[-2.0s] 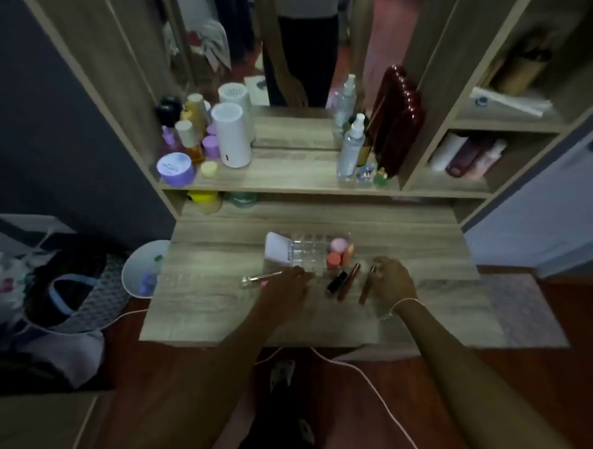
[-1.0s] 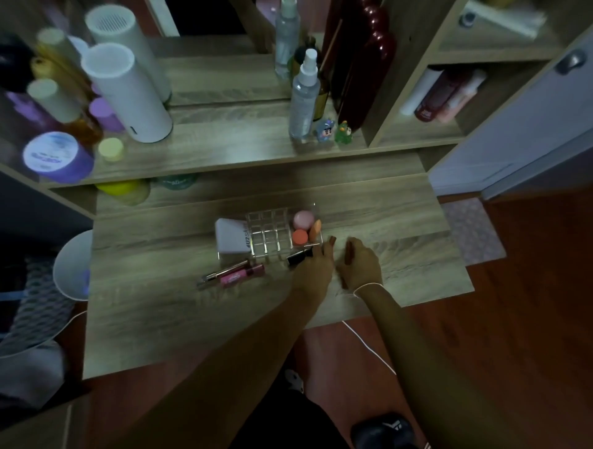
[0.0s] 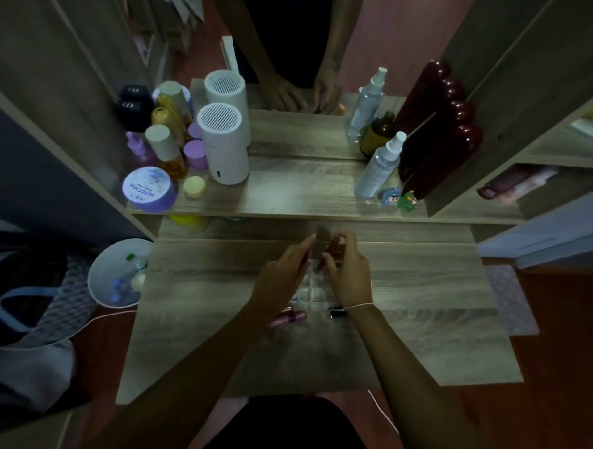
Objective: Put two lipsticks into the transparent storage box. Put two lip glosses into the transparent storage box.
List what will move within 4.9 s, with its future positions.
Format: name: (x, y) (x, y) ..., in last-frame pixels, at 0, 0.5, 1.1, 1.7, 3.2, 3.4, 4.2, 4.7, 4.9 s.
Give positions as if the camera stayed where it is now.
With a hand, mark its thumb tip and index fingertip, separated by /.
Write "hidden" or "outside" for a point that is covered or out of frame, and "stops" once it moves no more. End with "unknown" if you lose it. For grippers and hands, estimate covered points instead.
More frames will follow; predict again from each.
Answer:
slim copper lipstick: (308, 252) (305, 257) stops
slim copper lipstick: (329, 252) (323, 255) (326, 259) (325, 261) stops
gold lip gloss tube: (275, 317) (275, 317) (275, 317) (275, 317) (271, 319) (267, 333) (310, 289) (309, 282) (309, 281)
pink lip gloss tube: (288, 318) (288, 318) (288, 318) (288, 318) (290, 341) (298, 350) (355, 301) (345, 269) (340, 268)
left hand: (309, 263)/(313, 234) (309, 265)/(308, 249) (305, 267)/(306, 252) (311, 273)/(311, 250) (262, 336)/(260, 322) (258, 346)/(256, 335) (315, 288)/(309, 288) (313, 279)/(309, 277) (312, 280)/(307, 276)
right hand: (324, 256)/(333, 235) (317, 265)/(319, 254) (318, 268)/(320, 255) (320, 270)/(325, 255) (308, 351)/(313, 342) (317, 357)/(323, 356) (359, 300)/(363, 293) (345, 273)/(346, 265) (343, 271)/(343, 262)

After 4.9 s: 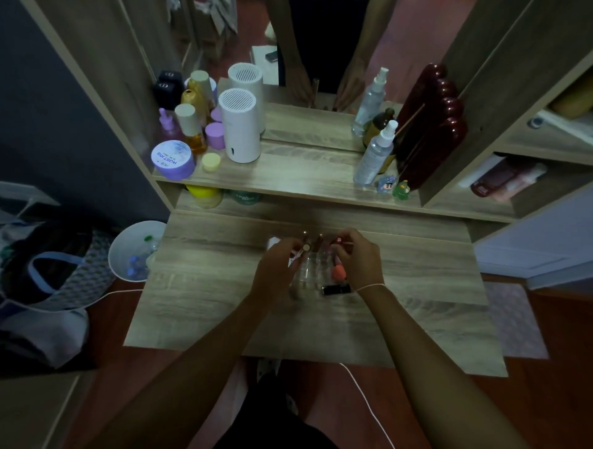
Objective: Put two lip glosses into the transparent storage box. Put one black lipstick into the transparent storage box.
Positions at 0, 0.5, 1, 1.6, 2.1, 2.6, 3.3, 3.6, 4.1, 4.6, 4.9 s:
black lipstick: (336, 289) (336, 289) (336, 289) (336, 289) (336, 289) (336, 288) (330, 295) (329, 282) (324, 257) stops
left hand: (306, 251)/(303, 249) (302, 255)/(301, 254) (298, 255)/(299, 257) (303, 254)/(299, 255) (296, 284)/(296, 271) (304, 313)/(302, 283) stops
right hand: (336, 247)/(337, 239) (329, 252)/(327, 241) (329, 250)/(328, 239) (333, 250)/(332, 237) (353, 285)/(356, 283) (342, 306)/(346, 285) (337, 304)/(339, 293) (324, 284)/(331, 274) (315, 262)/(317, 251) stops

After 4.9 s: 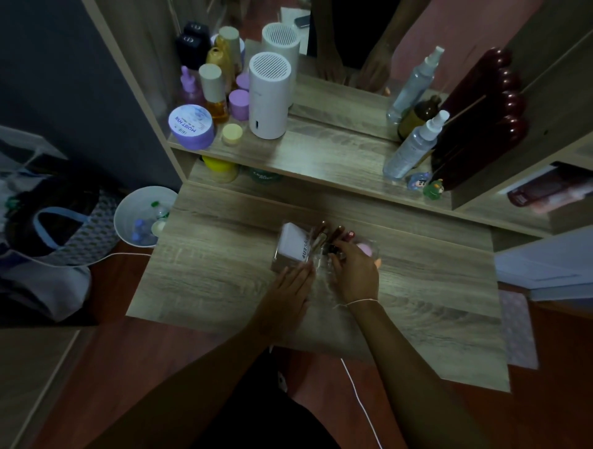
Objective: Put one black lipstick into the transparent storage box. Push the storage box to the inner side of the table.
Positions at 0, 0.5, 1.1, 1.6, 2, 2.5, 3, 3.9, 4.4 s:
transparent storage box: (325, 256) (325, 256) (325, 256) (325, 256) (325, 256) (335, 253) (366, 256) (420, 258) (428, 254)
left hand: (308, 303)/(313, 271) (308, 302)/(313, 271) (284, 298)/(271, 266) (288, 288)/(270, 262) (287, 289)/(270, 262) (292, 294)/(280, 263) (333, 293)/(315, 263) (390, 298)/(374, 263) (399, 292)/(382, 260)
right hand: (333, 256)/(334, 245) (336, 255)/(336, 245) (343, 302)/(370, 281) (341, 297)/(366, 280) (340, 301)/(365, 281) (352, 296)/(377, 277) (388, 300)/(408, 281) (445, 304)/(462, 283) (453, 296)/(469, 276)

